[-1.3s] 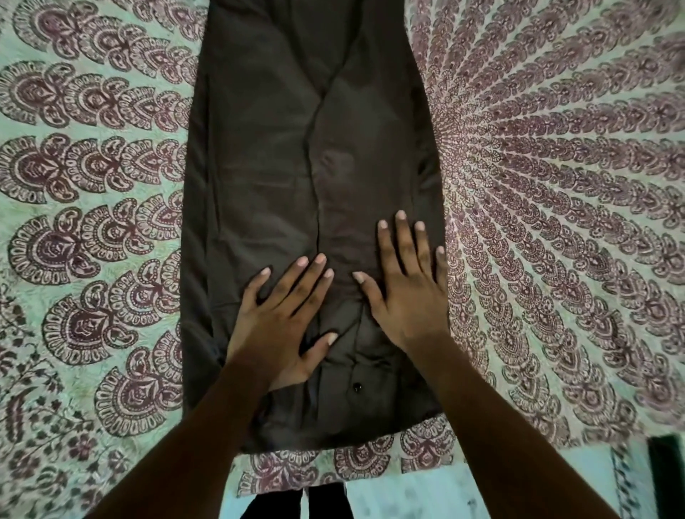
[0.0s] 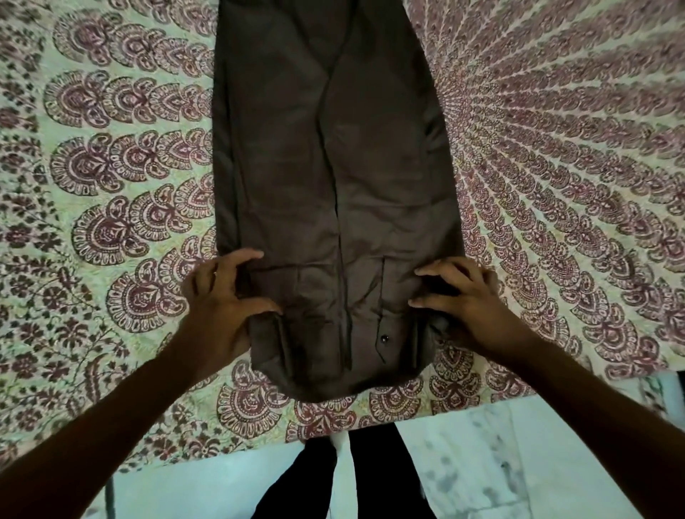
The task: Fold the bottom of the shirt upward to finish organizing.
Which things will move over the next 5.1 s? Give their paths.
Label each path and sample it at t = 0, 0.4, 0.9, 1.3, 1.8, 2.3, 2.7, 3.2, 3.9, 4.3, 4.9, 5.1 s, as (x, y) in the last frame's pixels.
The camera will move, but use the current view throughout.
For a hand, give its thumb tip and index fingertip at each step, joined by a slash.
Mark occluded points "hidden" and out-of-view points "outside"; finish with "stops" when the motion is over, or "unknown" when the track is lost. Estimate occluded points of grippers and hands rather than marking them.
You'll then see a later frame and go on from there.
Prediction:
dark brown button-up shirt: (336, 198) (333, 91) (325, 89) (326, 87) (326, 87) (323, 76) outside outside outside outside outside outside
left hand: (267, 327)/(280, 315) (243, 171)/(249, 168) (227, 138)/(201, 142) (300, 157)/(279, 115) (302, 160)/(278, 112) (247, 198)/(253, 202) outside outside outside outside outside outside
right hand: (430, 323)/(413, 305) (443, 159)/(432, 155) (436, 113)/(449, 114) (321, 158)/(326, 120) (400, 136)/(420, 94) (429, 204)/(416, 177) outside outside outside outside outside outside

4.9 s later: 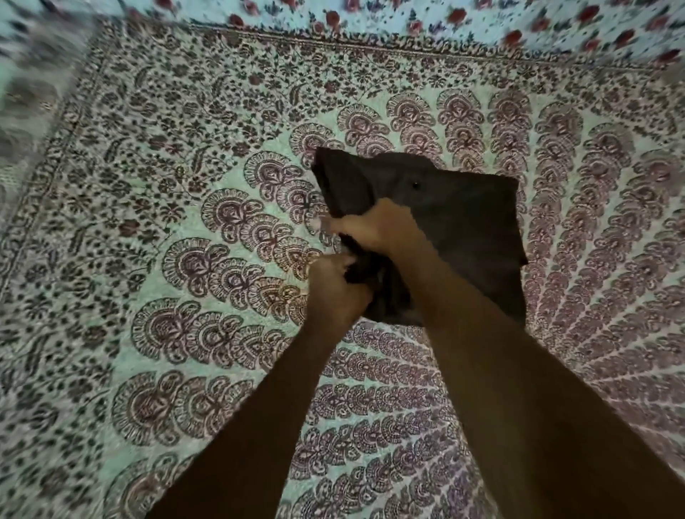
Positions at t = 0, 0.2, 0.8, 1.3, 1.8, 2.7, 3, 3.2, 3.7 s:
dark brown button-up shirt: (437, 235) (447, 237) (277, 408) outside outside outside outside outside outside
left hand: (378, 274)/(376, 274) (393, 306)/(398, 281) (178, 409)/(207, 401) outside outside outside outside outside outside
right hand: (317, 221)/(356, 219) (382, 230)/(392, 222) (278, 479)/(263, 406) outside outside outside outside outside outside

